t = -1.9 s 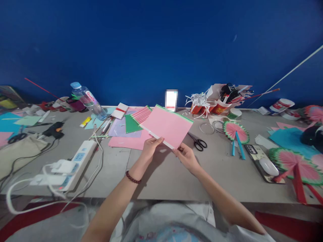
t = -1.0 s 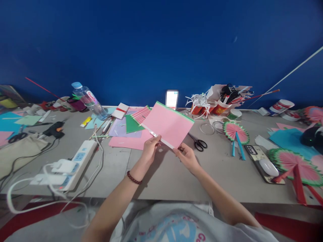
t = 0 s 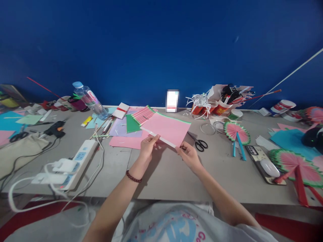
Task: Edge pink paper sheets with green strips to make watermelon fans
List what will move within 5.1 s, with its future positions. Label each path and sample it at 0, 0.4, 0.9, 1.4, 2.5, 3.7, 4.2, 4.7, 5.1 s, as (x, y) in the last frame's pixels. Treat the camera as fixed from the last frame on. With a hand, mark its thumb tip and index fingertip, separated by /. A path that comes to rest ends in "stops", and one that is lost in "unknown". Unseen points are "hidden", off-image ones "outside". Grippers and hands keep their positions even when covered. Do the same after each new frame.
pink paper sheet with green edge: (166, 128) (163, 133) (165, 130) (169, 125) (163, 131) (165, 135) (167, 152) (167, 139) (166, 132)
roll of white double-sided tape: hidden hidden hidden hidden hidden (177, 167) (191, 194) (177, 160) (181, 144)
left hand: (160, 135)/(156, 142) (162, 136)/(159, 141) (162, 137)/(158, 144) (159, 134)/(158, 133) (158, 133)/(155, 138) (162, 128)/(168, 133) (180, 130)/(179, 132) unknown
right hand: (176, 146)/(178, 150) (179, 145)/(180, 149) (180, 145)/(180, 148) (176, 148)/(176, 147) (180, 144)/(183, 148) (178, 148)/(182, 158) (181, 175)/(187, 187) (182, 146)/(182, 154) (189, 140)/(186, 142)

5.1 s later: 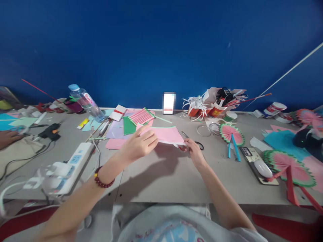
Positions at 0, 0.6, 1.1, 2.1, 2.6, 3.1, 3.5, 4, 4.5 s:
pink paper sheet with green edge: (163, 134) (158, 134) (160, 135) (152, 172) (155, 174) (153, 177) (153, 176) (150, 177) (148, 177)
roll of white double-sided tape: (177, 146) (176, 150) (172, 150) (174, 137) (171, 137) (173, 139) (171, 140) stops
black-handled scissors: (194, 143) (194, 143) (194, 143) (194, 143) (194, 143) (194, 143) (194, 143) (194, 150) (189, 161)
left hand: (156, 141)/(160, 145) (167, 148)/(171, 144) (164, 146)/(167, 147) (177, 145)/(168, 146) (173, 147)/(171, 144) (174, 148)/(172, 145) (171, 147)/(170, 146) (169, 148)/(170, 146) (168, 146)/(168, 146)
right hand: (185, 142)/(182, 144) (180, 143)/(177, 149) (178, 145)/(177, 150) unknown

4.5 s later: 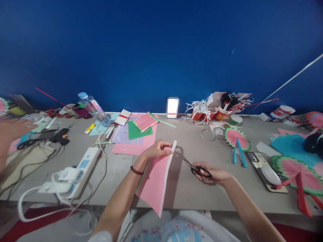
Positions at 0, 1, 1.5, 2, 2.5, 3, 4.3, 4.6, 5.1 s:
pink paper sheet with green edge: (154, 183) (154, 185) (153, 177) (151, 171) (153, 173) (153, 173) (154, 169) stops
roll of white double-sided tape: (174, 145) (175, 146) (178, 139) (173, 131) (172, 128) (171, 130) stops
black-handled scissors: (194, 167) (192, 166) (196, 158) (190, 147) (188, 144) stops
left hand: (173, 152)/(173, 152) (174, 157)/(174, 153) (176, 153)/(175, 148) (169, 145)/(170, 140) (169, 145)/(170, 139) (169, 147)/(171, 142) stops
right hand: (201, 171)/(196, 174) (196, 170)/(192, 170) (201, 165)/(195, 162) (197, 152)/(193, 153) (194, 149)/(190, 151) (195, 149)/(190, 150) (191, 150)/(189, 149) stops

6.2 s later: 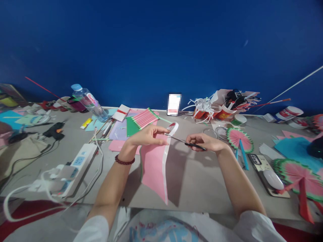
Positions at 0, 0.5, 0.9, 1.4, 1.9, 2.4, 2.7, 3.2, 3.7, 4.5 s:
pink paper sheet with green edge: (154, 168) (158, 164) (157, 161) (161, 164) (161, 162) (170, 158) (169, 154) (172, 154) (180, 154) (161, 158)
roll of white double-sided tape: (172, 128) (176, 126) (173, 124) (180, 129) hidden hidden hidden hidden hidden (196, 134)
black-handled scissors: (189, 144) (188, 142) (199, 128) (193, 123) (192, 122) (187, 130) (191, 123) (188, 130) (185, 134) (184, 134)
left hand: (168, 144)/(173, 134) (169, 145)/(174, 133) (169, 144)/(175, 130) (176, 151)/(182, 134) (176, 140)/(175, 134) (175, 131)/(173, 135) (174, 131)/(175, 132) (174, 130)/(173, 131) (173, 134)/(172, 136) (174, 135)/(174, 137)
right hand: (189, 147)/(189, 147) (191, 146)/(188, 146) (200, 134)/(197, 133) (183, 133)/(189, 126) (190, 131)/(195, 124) (190, 134)/(191, 130) (185, 130)/(189, 126) (185, 139)/(183, 133) (177, 144)/(184, 132) (176, 143)/(183, 134)

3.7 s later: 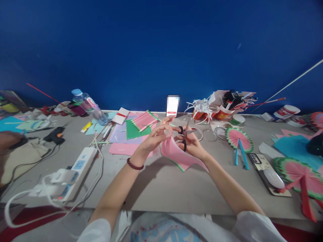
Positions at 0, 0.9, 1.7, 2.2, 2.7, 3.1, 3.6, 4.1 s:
pink paper sheet with green edge: (179, 155) (161, 159) (161, 151) (161, 146) (163, 148) (170, 168) (165, 166) (168, 167)
black-handled scissors: (184, 135) (182, 136) (181, 140) (185, 133) (186, 136) (189, 137) (184, 156) (184, 148)
right hand: (177, 146)/(182, 134) (175, 144)/(182, 135) (176, 147)/(180, 145) (182, 142)/(185, 143) (184, 145)/(185, 141) (184, 146)/(188, 136) (178, 159)/(185, 155) (181, 152)/(188, 152)

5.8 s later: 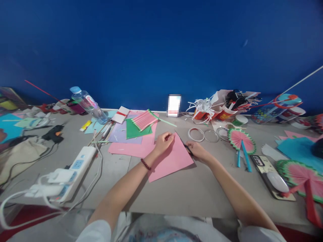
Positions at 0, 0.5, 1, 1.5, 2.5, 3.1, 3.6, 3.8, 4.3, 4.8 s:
pink paper sheet with green edge: (171, 160) (171, 160) (171, 160) (171, 160) (171, 160) (171, 161) (161, 158) (159, 152) (169, 156) (175, 167)
black-handled scissors: (188, 148) (188, 148) (188, 148) (188, 148) (206, 134) (201, 134) stops
left hand: (174, 134)/(172, 140) (175, 135)/(172, 140) (175, 135)/(173, 140) (175, 135)/(172, 140) (173, 138)/(174, 141) (171, 138)/(171, 140) (169, 128)/(172, 134) (164, 124)/(167, 128) (160, 129)/(165, 134) (180, 151)/(178, 153)

